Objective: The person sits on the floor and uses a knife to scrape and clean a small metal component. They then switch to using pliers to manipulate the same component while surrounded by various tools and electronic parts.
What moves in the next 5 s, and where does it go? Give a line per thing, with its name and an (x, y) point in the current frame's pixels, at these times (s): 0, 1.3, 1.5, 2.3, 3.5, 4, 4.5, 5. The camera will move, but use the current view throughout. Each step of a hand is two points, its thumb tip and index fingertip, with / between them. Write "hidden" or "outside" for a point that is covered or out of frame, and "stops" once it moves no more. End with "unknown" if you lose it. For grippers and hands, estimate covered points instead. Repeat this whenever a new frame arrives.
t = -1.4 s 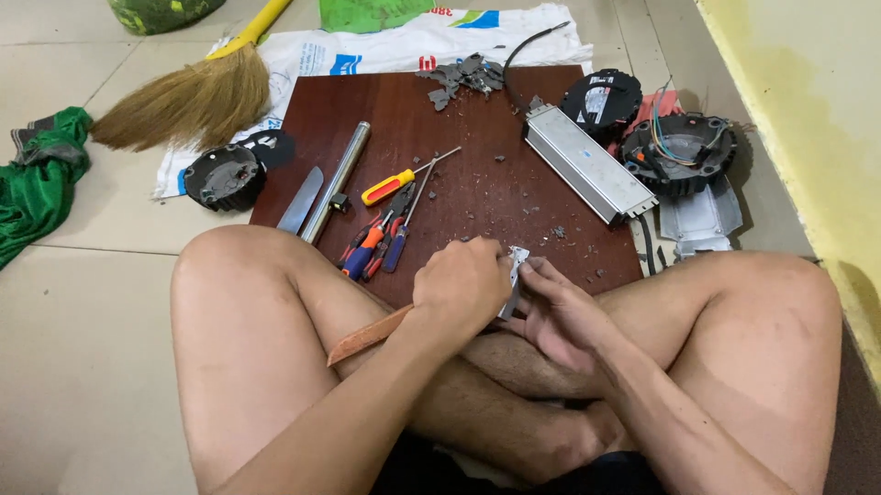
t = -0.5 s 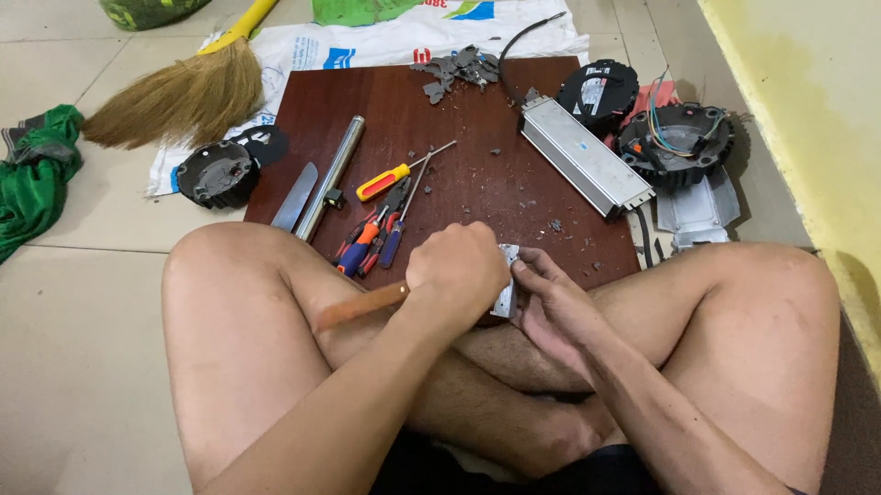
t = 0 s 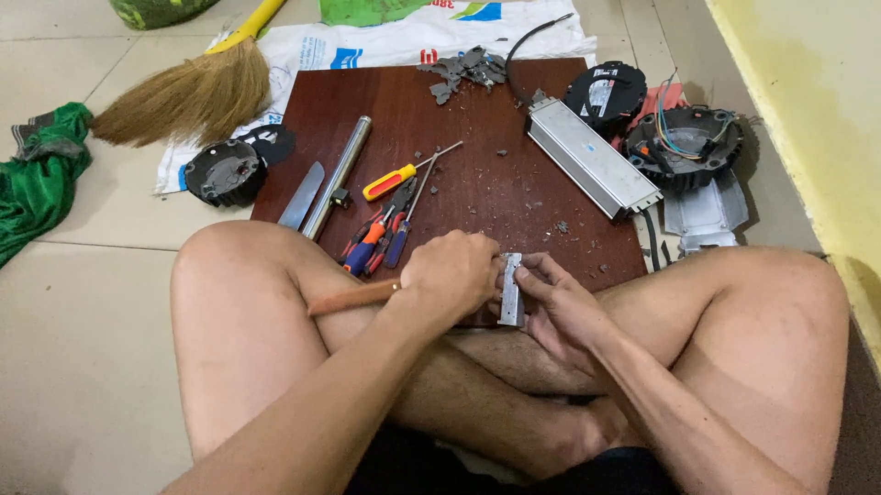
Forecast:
wooden-handled knife: (392, 289) (392, 277) (388, 277) (385, 287) hidden hidden hidden (398, 359)
left hand: (488, 261)/(487, 265) (474, 263)/(473, 273) (467, 268)/(468, 275) (465, 270)/(465, 281) (478, 264)/(467, 272) (484, 261)/(472, 273) (486, 259)/(477, 273) (490, 262)/(483, 271)

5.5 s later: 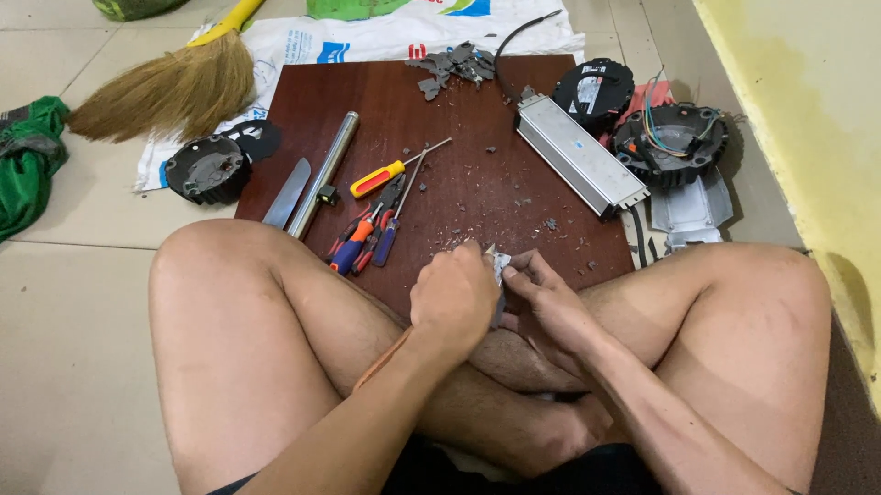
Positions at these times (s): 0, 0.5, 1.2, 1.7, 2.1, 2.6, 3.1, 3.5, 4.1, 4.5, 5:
wooden-handled knife: (394, 348) (399, 328) (380, 303) (393, 245) (401, 256) (416, 276) (416, 275) (404, 274) (398, 272) (399, 273) (397, 279)
small metal component: (500, 283) (506, 287) (544, 272) (518, 263) (514, 274) (514, 277) (512, 275) stops
left hand: (484, 262)/(473, 270) (484, 279)/(480, 278) (473, 258)/(469, 260) (456, 250)/(459, 251) (465, 267)/(467, 271) (479, 283)/(484, 286) (481, 285)/(483, 292) (482, 283)/(473, 283) (472, 283)/(465, 283) (473, 281)/(464, 281) (480, 281)/(465, 287)
right hand: (503, 269)/(498, 268) (511, 261)/(505, 265) (524, 240)/(525, 259) (498, 257)/(503, 249) (520, 310)/(516, 234) (520, 308)/(510, 243) (514, 305)/(510, 242) (513, 306)/(514, 246) stops

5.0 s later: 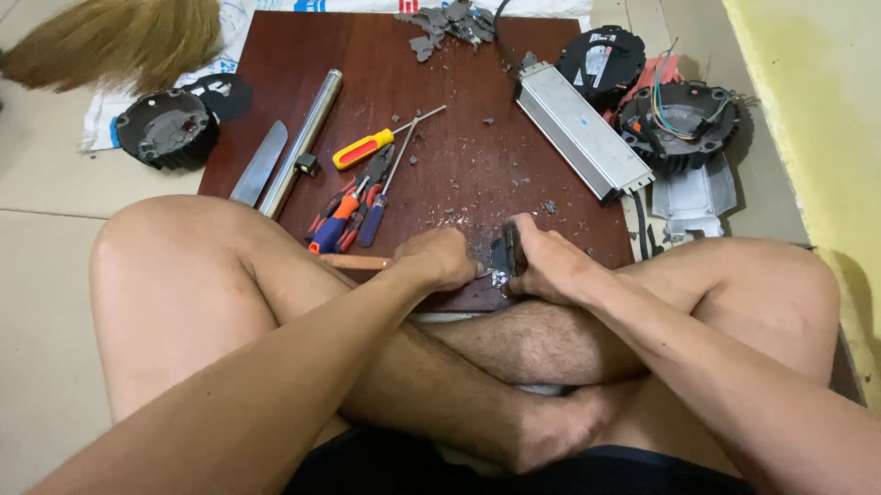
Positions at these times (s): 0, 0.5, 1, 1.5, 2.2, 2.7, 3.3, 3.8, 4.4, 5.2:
wooden-handled knife: (385, 264) (406, 240) (410, 243) (389, 234) (414, 265) stops
orange and blue screwdriver: (336, 223) (336, 223) (336, 223) (336, 223) (381, 240) (414, 252) (475, 282) (474, 278) hidden hidden
left hand: (474, 268)/(457, 272) (470, 260)/(465, 264) (474, 265)/(476, 268) (464, 234)/(463, 238) (347, 205)/(340, 207) (414, 214)/(386, 203) (473, 301)/(460, 278) (472, 296)/(469, 267) (483, 288)/(474, 277) (478, 269)/(485, 277)

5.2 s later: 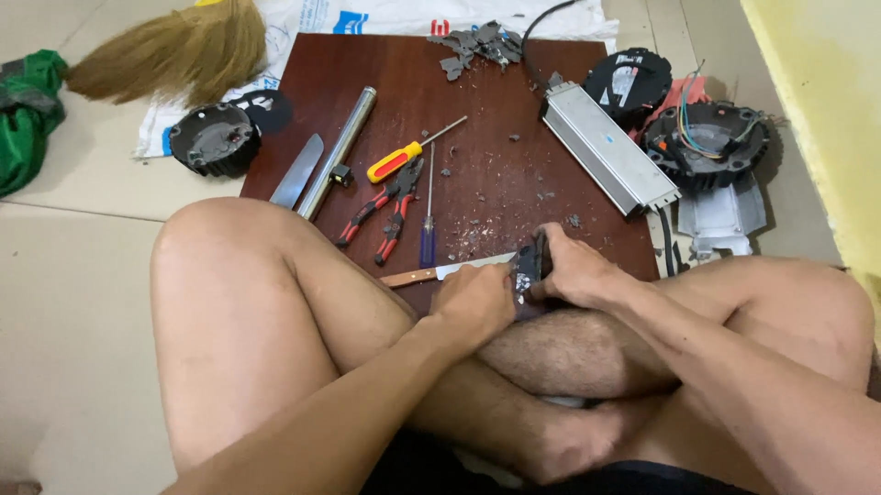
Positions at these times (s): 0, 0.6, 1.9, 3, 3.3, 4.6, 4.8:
small metal component: (529, 267) (532, 262) (537, 254) (538, 255) (541, 249) (585, 237) (564, 226)
orange and blue screwdriver: hidden (503, 280) hidden hidden hidden (447, 215) (484, 281)
left hand: (503, 279)/(509, 287) (504, 310)/(510, 287) (525, 276)/(533, 267) (514, 273)/(527, 268) (532, 268)/(521, 273) (452, 217)/(453, 214) (394, 183)/(376, 172)
right hand: (524, 296)/(539, 236) (525, 294)/(539, 240) (535, 285)/(549, 231) (528, 286)/(541, 231) (533, 284)/(547, 228) (594, 215)/(573, 234) (600, 219)/(587, 238)

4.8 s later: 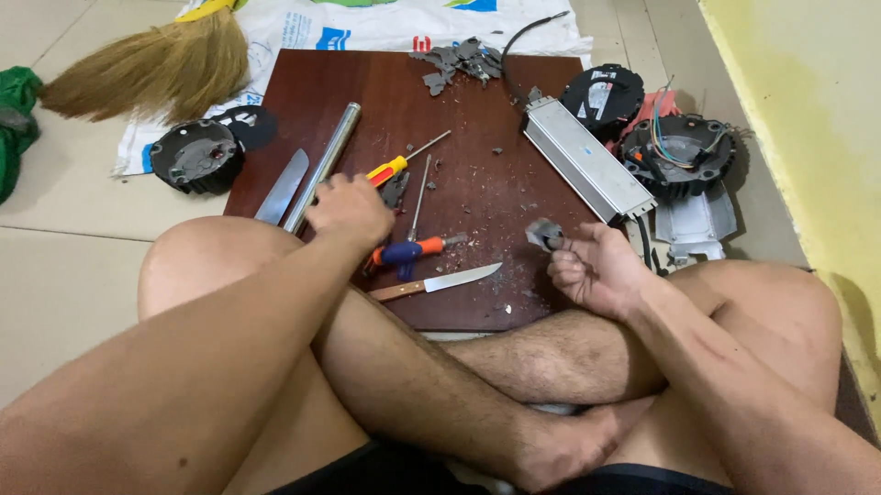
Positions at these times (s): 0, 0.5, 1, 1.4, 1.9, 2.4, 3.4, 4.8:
small metal component: (546, 237) (527, 230) (541, 219) (573, 236) (566, 258) stops
red and black pliers: (391, 197) (385, 207) (389, 204) (392, 208) (397, 205) (488, 239) (509, 266) (513, 255)
left hand: (380, 197)/(362, 187) (373, 218)/(359, 216) (382, 214)/(359, 207) (390, 234)/(368, 226) (378, 208)/(367, 217) (454, 248)/(473, 216) (481, 276)/(481, 276) (479, 253)/(480, 243)
right hand: (581, 229)/(569, 248) (541, 243)/(566, 227) (556, 234)/(558, 228) (593, 225)/(577, 226) (575, 239)/(552, 246) (567, 241)/(540, 257) (573, 232)/(555, 246) (575, 223)/(546, 252)

